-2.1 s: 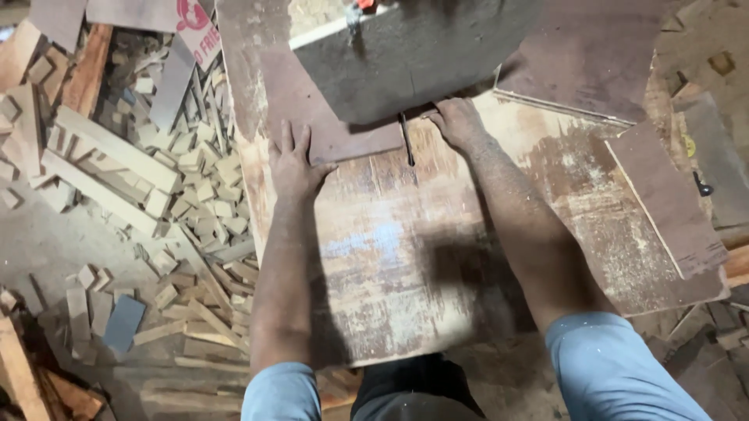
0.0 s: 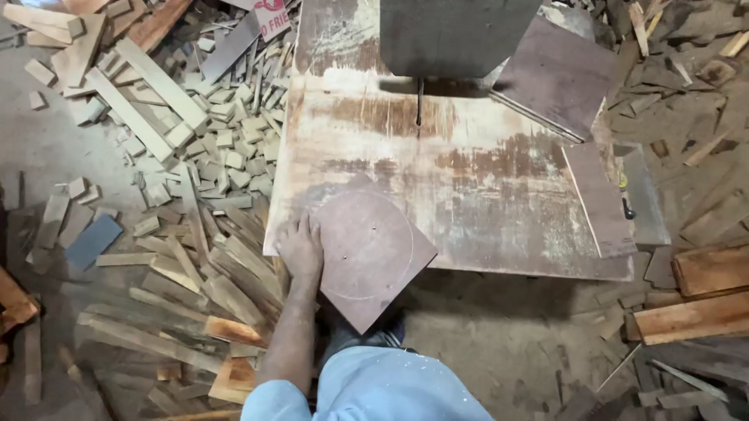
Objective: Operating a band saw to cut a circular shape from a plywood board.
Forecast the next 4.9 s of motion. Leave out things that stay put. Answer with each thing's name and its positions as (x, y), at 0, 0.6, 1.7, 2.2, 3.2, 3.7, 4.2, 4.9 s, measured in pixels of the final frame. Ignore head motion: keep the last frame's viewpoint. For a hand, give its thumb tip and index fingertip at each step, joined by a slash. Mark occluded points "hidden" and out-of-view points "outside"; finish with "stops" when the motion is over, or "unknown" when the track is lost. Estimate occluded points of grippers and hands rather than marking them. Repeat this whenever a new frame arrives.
square plywood board with a drawn circle: (369, 251) (379, 271) (387, 190) (381, 172) (380, 159) (379, 155) (378, 145) (378, 127)
left hand: (318, 227)/(306, 214) (333, 319)/(334, 266) (375, 246)/(353, 206) (369, 230)/(345, 189) (367, 218)/(345, 179) (366, 209)/(344, 171) (364, 197)/(343, 159) (367, 175)/(345, 138)

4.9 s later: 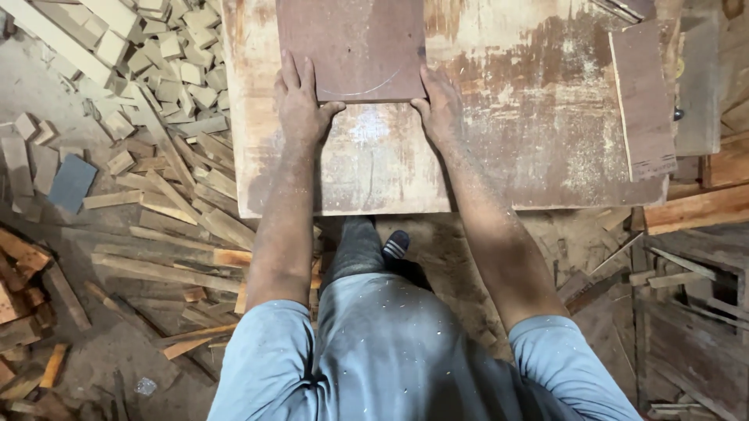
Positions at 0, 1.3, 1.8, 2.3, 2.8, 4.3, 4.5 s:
square plywood board with a drawn circle: (351, 39) outside outside outside outside (341, 132) (350, 142)
left hand: (344, 111)/(306, 61) (343, 60)/(305, 5) (342, 32)/outside (340, 12)/outside outside (275, 137)/(264, 136) (291, 162)/(281, 164)
right hand: (412, 103)/(424, 65) (348, 56)/(355, 11) (348, 25)/outside (344, 2)/outside outside (398, 189)/(397, 155) (405, 190)/(414, 148)

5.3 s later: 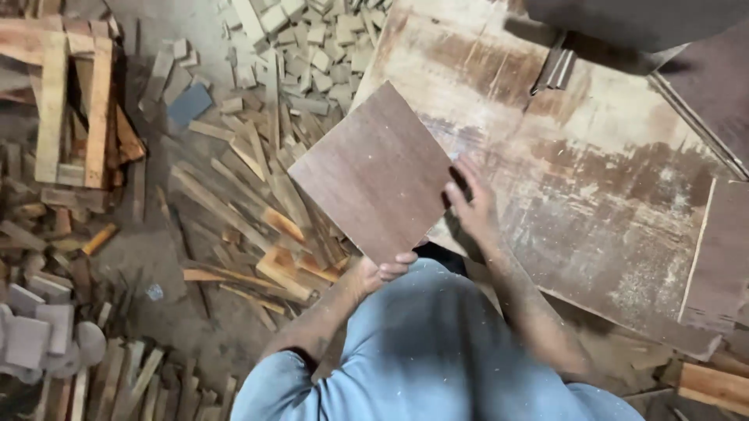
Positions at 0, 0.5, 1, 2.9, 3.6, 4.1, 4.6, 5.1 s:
square plywood board with a drawn circle: (374, 173) (359, 166) (351, 159) (395, 214) (440, 193) (399, 167) (336, 148) (328, 145)
dark metal claw hammer: hidden hidden hidden hidden (653, 211) (591, 202) (580, 147) (406, 137)
left hand: (397, 239)/(398, 252) (371, 225)/(386, 231) (357, 212)/(361, 223) (362, 234)/(359, 221) (410, 213)/(406, 196) (356, 202)/(360, 179) (298, 177)/(308, 159) (291, 169)/(302, 152)
right hand: (452, 181)/(458, 156) (392, 212)/(393, 184) (363, 214)/(369, 180) outside (665, 208)/(661, 199) (578, 228)/(573, 202) (513, 191)/(513, 174) (366, 131)/(371, 116)

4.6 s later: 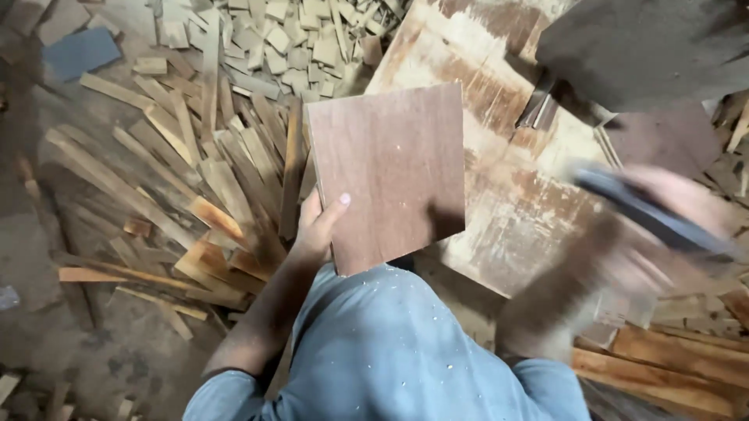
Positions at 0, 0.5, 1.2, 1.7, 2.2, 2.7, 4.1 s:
square plywood board with a drawn circle: (389, 173) (378, 169) (418, 145) (500, 175) (581, 208) (598, 217) (448, 129)
dark metal claw hammer: (650, 214) (538, 194) (531, 240) (742, 378) (668, 260) (628, 264) (625, 276)
left hand: (345, 201)/(348, 179) (337, 191)/(340, 171) (380, 190)/(372, 171) (474, 189)/(464, 167) (556, 223)/(539, 199) (579, 226)/(562, 206) (391, 164)/(416, 158)
right hand: (584, 242)/(584, 227) (483, 178)/(498, 166) (540, 241)/(542, 237) (596, 233)/(594, 229) (693, 256)/(701, 246) (656, 262)/(669, 257) (440, 208)/(452, 160)

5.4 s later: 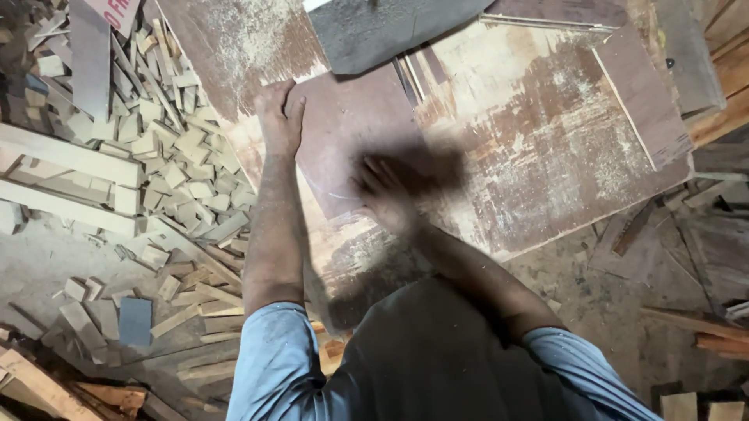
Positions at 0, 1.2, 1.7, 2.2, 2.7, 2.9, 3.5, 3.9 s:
square plywood board with a drawn circle: (357, 140) (350, 127) (359, 130) (360, 123) (370, 132) (366, 124) (371, 134) (371, 132)
left hand: (303, 100)/(292, 82) (294, 88)/(285, 71) (300, 99)/(290, 83) (294, 91)/(283, 77) (301, 107)/(289, 93) (297, 101)/(284, 88) (301, 110)/(287, 97) (301, 106)/(290, 92)
right hand: (355, 215)/(350, 179) (361, 199)/(351, 163) (374, 207)/(363, 172) (376, 195)/(361, 159) (387, 207)/(371, 172) (387, 197)/(370, 162) (388, 211)/(374, 177) (386, 207)/(373, 172)

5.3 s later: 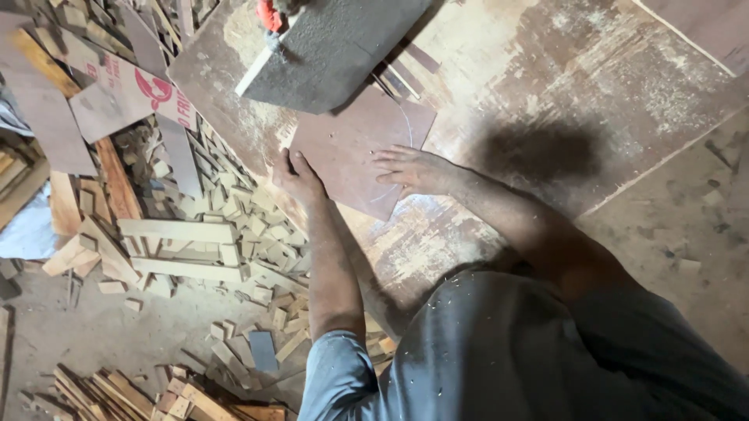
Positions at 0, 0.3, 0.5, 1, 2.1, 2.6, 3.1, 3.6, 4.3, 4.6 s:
square plywood board with a drawn circle: (360, 146) (363, 148) (362, 144) (368, 154) (347, 129) (334, 119) (357, 146) (351, 141) stops
left hand: (298, 154)/(285, 150) (300, 159)/(287, 155) (298, 156)/(285, 153) (305, 167)/(291, 166) (285, 146)/(272, 143) (273, 135)/(260, 133) (298, 162)/(285, 159) (293, 160)/(281, 159) (299, 167)/(287, 168) (297, 165)/(284, 165)
right hand: (405, 200)/(378, 179) (410, 200)/(383, 179) (407, 195)/(380, 175) (405, 238)/(382, 197) (371, 202)/(352, 164) (359, 190)/(340, 152) (381, 219)/(366, 181) (384, 211)/(365, 174) (393, 210)/(372, 173) (392, 206)/(370, 170)

